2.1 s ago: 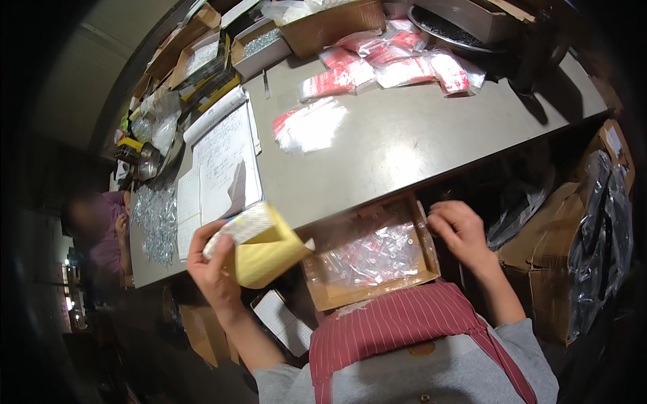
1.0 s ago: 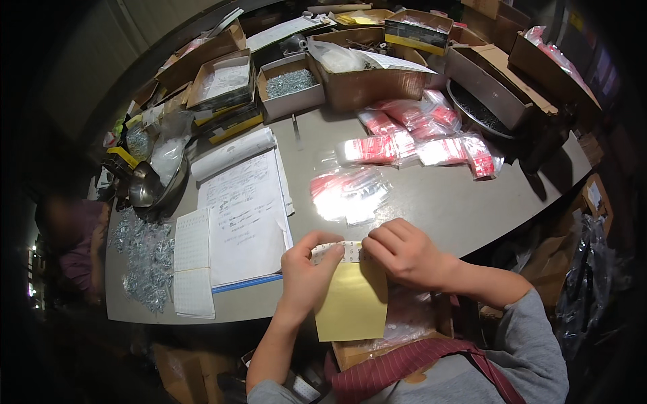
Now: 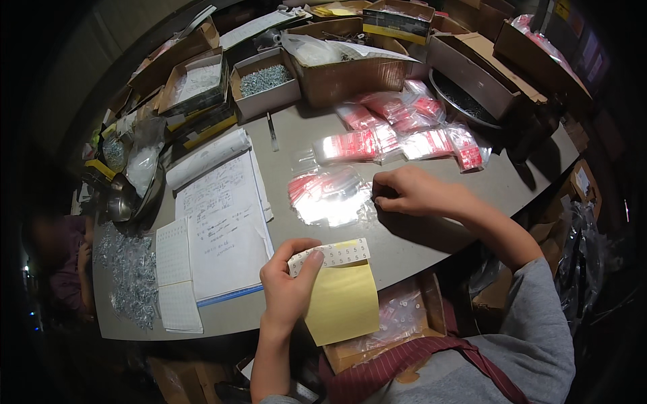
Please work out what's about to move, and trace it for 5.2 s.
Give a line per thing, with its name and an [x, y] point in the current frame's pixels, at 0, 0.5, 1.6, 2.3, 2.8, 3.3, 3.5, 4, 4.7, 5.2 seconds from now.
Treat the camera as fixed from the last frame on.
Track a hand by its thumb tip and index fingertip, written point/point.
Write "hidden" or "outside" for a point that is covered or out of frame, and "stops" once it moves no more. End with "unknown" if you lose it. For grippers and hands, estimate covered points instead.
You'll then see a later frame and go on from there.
yellow sheet of number stickers: [340, 293] [337, 288] [348, 339] [363, 319] [351, 305] [346, 310] [337, 298] [230, 284] [292, 327] [332, 349]
small clear zip bag: [372, 205] [380, 272] [346, 274] hidden hidden hidden hidden hidden hidden hidden
small clear zip bag: hidden [357, 198] [389, 259] hidden hidden hidden hidden hidden hidden hidden
small clear zip bag: hidden hidden hidden hidden [190, 223] [190, 223] [190, 223] [185, 222] [284, 257] [320, 263]
left hand: [318, 254]/[316, 245] [308, 252]/[306, 245] [348, 316]/[350, 308] [342, 292]/[340, 282] [333, 280]/[329, 271] [319, 267]/[318, 268] [292, 278]/[292, 276] [193, 239]/[195, 243] [279, 304]/[276, 300] [330, 329]/[321, 325]
right hand: [380, 203]/[384, 194] [375, 201]/[371, 188] [414, 271]/[408, 246] [383, 298]/[372, 281] [360, 277]/[347, 263] [362, 279]/[347, 270] [368, 208]/[360, 195] [367, 193]/[370, 163] [419, 312]/[413, 293] [357, 288]/[332, 273]

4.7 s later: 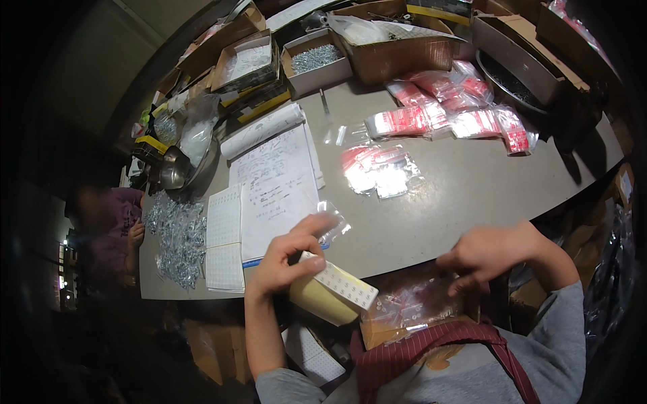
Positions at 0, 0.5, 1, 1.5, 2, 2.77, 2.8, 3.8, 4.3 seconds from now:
yellow sheet of number stickers: [332, 291] [367, 318] [379, 318] [377, 316] [340, 299] [408, 274] [408, 273] [405, 256] [404, 261]
small clear zip bag: [332, 221] [366, 231] [365, 236] [362, 244] hidden hidden hidden hidden hidden
small clear zip bag: hidden hidden hidden hidden hidden hidden hidden [434, 182] [427, 222]
left hand: [322, 267]/[319, 264] [367, 297]/[359, 292] [387, 293]/[376, 289] [378, 288]/[374, 275] [305, 272]/[308, 267] [378, 237]/[384, 236] [377, 236]/[383, 235] [373, 224]/[377, 229] [372, 233]/[372, 240]
right hand: [455, 291]/[453, 272] [399, 258]/[377, 242] [391, 225]/[381, 211] [371, 235]/[369, 220] [427, 265]/[408, 251] [411, 244]/[403, 230] [411, 243]/[402, 229] [436, 187]/[448, 172] [414, 168]/[413, 158]

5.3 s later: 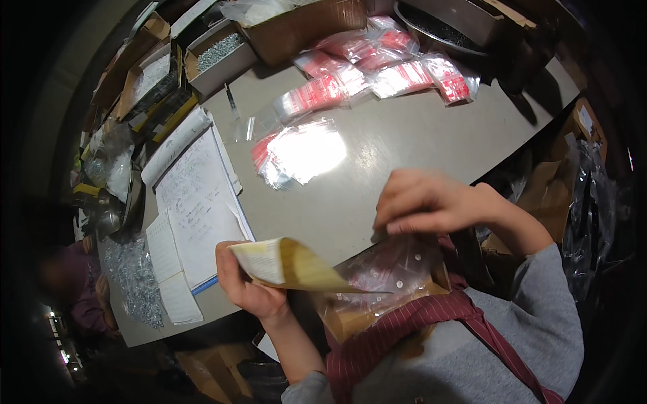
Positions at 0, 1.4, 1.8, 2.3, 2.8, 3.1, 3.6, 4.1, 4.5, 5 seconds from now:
yellow sheet of number stickers: [288, 266] [346, 244] [341, 247] [341, 247] [360, 257] [356, 298] [325, 259] [334, 251] [330, 242] [331, 247]
small clear zip bag: hidden [322, 141] [371, 176] hidden hidden hidden hidden hidden hidden hidden
left hand: [219, 251]/[243, 257] [296, 220]/[301, 221] [290, 227]/[297, 225] [292, 228]/[297, 228] [321, 226]/[321, 225] [303, 273]/[315, 267] [266, 266]/[273, 258] [295, 239]/[290, 235] [287, 232]/[284, 228] [288, 233]/[286, 229]
right hand: [396, 231]/[384, 226] [335, 136]/[335, 131] [374, 165]/[381, 148] [348, 139]/[350, 122] [401, 244]/[388, 218] [385, 243]/[375, 229] [351, 226]/[332, 210] [352, 207]/[344, 196] [330, 146]/[328, 139] [345, 197]/[325, 184]

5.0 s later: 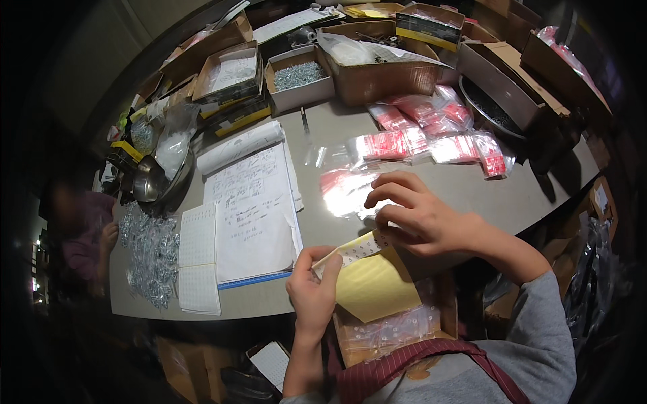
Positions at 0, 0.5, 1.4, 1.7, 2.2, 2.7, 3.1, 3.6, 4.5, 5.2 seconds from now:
yellow sheet of number stickers: [372, 277] [372, 277] [355, 301] [388, 305] [396, 298] [387, 287] [390, 293] [387, 300] [375, 279] [349, 282]
left hand: [336, 257]/[333, 254] [338, 259]/[334, 255] [320, 282]/[315, 270] [358, 280]/[355, 259] [354, 288]/[367, 272] [364, 272]/[360, 255] [371, 271]/[370, 267] [369, 260]/[367, 259] [343, 248]/[347, 251] [297, 260]/[308, 265]
right hand: [396, 237]/[383, 222] [388, 181]/[390, 171] [432, 270]/[419, 254] [406, 289]/[393, 270] [422, 268]/[399, 260] [420, 279]/[395, 262] [399, 268]/[393, 258] [397, 265]/[387, 252] [401, 204]/[403, 194] [402, 236]/[397, 226]

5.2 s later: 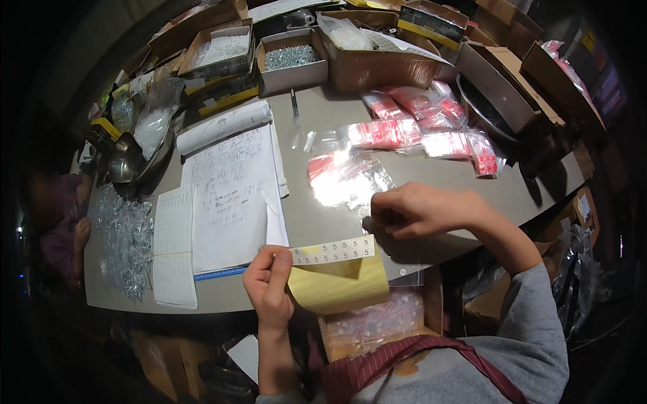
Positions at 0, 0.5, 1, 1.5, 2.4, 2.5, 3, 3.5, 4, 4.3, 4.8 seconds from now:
yellow sheet of number stickers: [337, 276] [335, 290] [355, 284] [351, 294] [349, 284] [347, 293] [345, 284] [343, 283] [344, 287] [344, 287] [351, 290]
small clear zip bag: hidden hidden hidden hidden [386, 193] [394, 208] [392, 215] hidden hidden hidden hidden
left hand: [282, 252]/[293, 257] [277, 253]/[285, 261] [329, 256]/[329, 254] [328, 251]/[325, 250] [320, 262]/[320, 264] [317, 264]/[318, 267] [304, 259]/[307, 261] [296, 257]/[300, 258] [309, 265]/[311, 264] [306, 266]/[308, 264] [329, 266]/[326, 264]
right hand: [392, 230]/[387, 219] [416, 278]/[407, 261] [380, 262]/[355, 241] [369, 263]/[351, 247] [408, 228]/[390, 208] [417, 247]/[399, 223] [402, 221]/[405, 206] [387, 221]/[396, 197] [391, 225]/[384, 210] [400, 215]/[403, 187] [399, 268]/[374, 245]

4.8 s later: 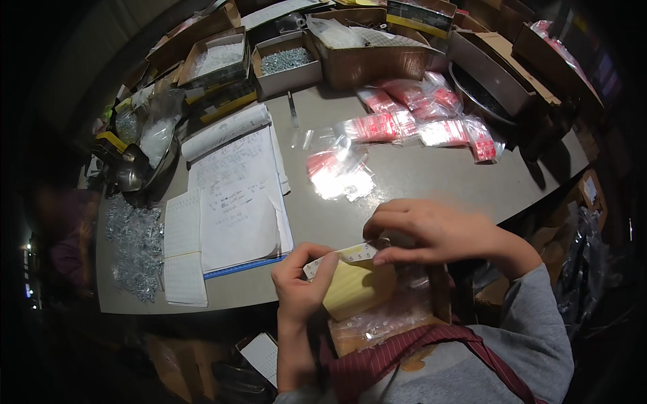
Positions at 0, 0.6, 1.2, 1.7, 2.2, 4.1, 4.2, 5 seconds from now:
yellow sheet of number stickers: [355, 280] [357, 282] [356, 270] [356, 277] [351, 267] [361, 289] [361, 289] [359, 285]
small clear zip bag: hidden hidden [355, 174] [403, 208] [406, 221] hidden hidden hidden
left hand: [333, 257]/[330, 255] [331, 248]/[331, 248] [328, 243]/[327, 244] [331, 254]/[331, 254] [316, 253]/[315, 252] [337, 272]/[336, 272] [337, 272]/[336, 271] [336, 258]/[332, 259]
right hand: [402, 256]/[375, 234] [380, 249]/[365, 235] [374, 183]/[371, 172] [424, 227]/[422, 216] [434, 255]/[406, 230] [414, 257]/[410, 237] [416, 260]/[412, 242] [390, 250]/[383, 241]

